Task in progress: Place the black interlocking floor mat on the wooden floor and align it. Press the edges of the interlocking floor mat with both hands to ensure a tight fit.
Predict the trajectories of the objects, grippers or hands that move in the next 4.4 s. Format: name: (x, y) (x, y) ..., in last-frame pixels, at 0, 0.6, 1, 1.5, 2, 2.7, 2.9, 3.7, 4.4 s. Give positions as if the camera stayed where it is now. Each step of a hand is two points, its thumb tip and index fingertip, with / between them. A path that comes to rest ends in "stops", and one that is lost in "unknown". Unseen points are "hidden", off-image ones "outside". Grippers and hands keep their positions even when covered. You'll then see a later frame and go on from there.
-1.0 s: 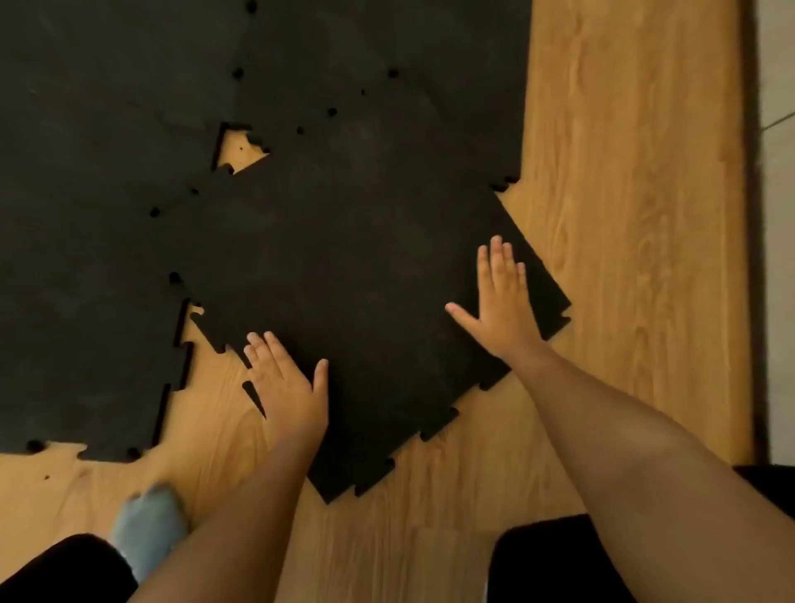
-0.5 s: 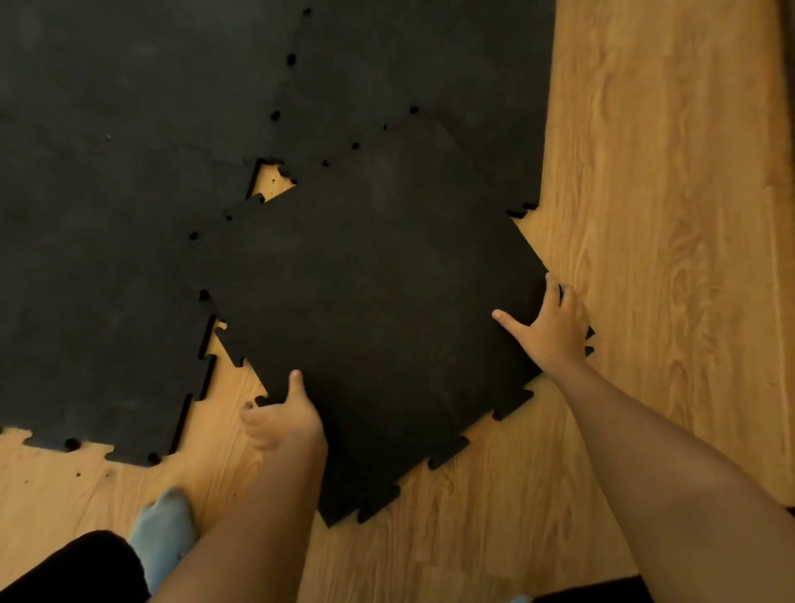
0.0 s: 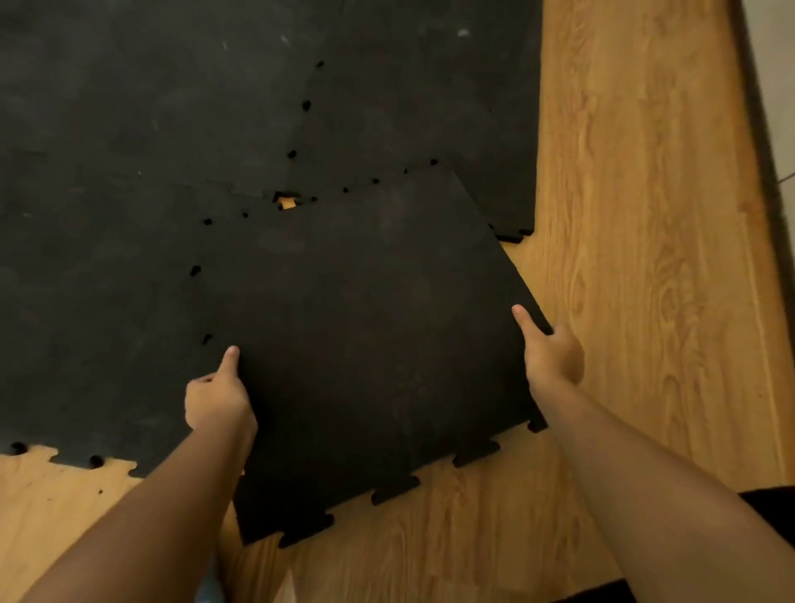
black interlocking floor mat tile: (363, 333) (381, 337) (389, 345) (393, 352) (384, 341) stops
left hand: (231, 350)/(225, 377) (251, 324)/(237, 330) (258, 326)/(233, 330) (260, 336)/(232, 345) (247, 401)/(200, 388) (264, 427)/(223, 420) (262, 420)/(223, 415) (280, 327)/(248, 302) (304, 288)/(272, 258)
right hand: (519, 305)/(540, 327) (519, 390)/(524, 419) (518, 410)/(519, 440) (518, 425)/(530, 457) (349, 362)/(366, 322) (244, 390)/(231, 337) (244, 390)/(231, 336) (277, 310)/(272, 262) (277, 249)/(290, 195)

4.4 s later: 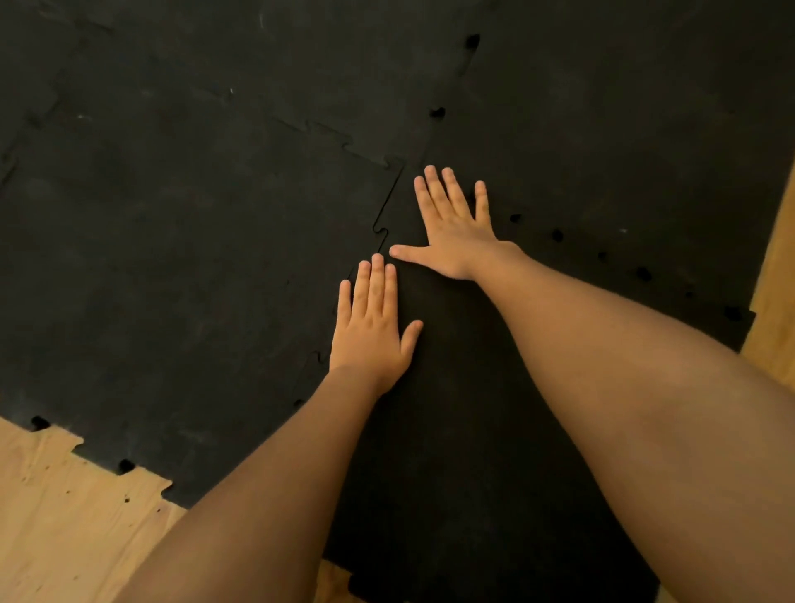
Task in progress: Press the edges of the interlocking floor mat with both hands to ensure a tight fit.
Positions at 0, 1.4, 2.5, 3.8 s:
left hand: (417, 314)/(385, 261) (517, 253)/(511, 205) (564, 391)/(600, 298) (760, 447)/(704, 320)
right hand: (390, 247)/(421, 174) (494, 290)/(546, 226) (606, 357)/(688, 288) outside

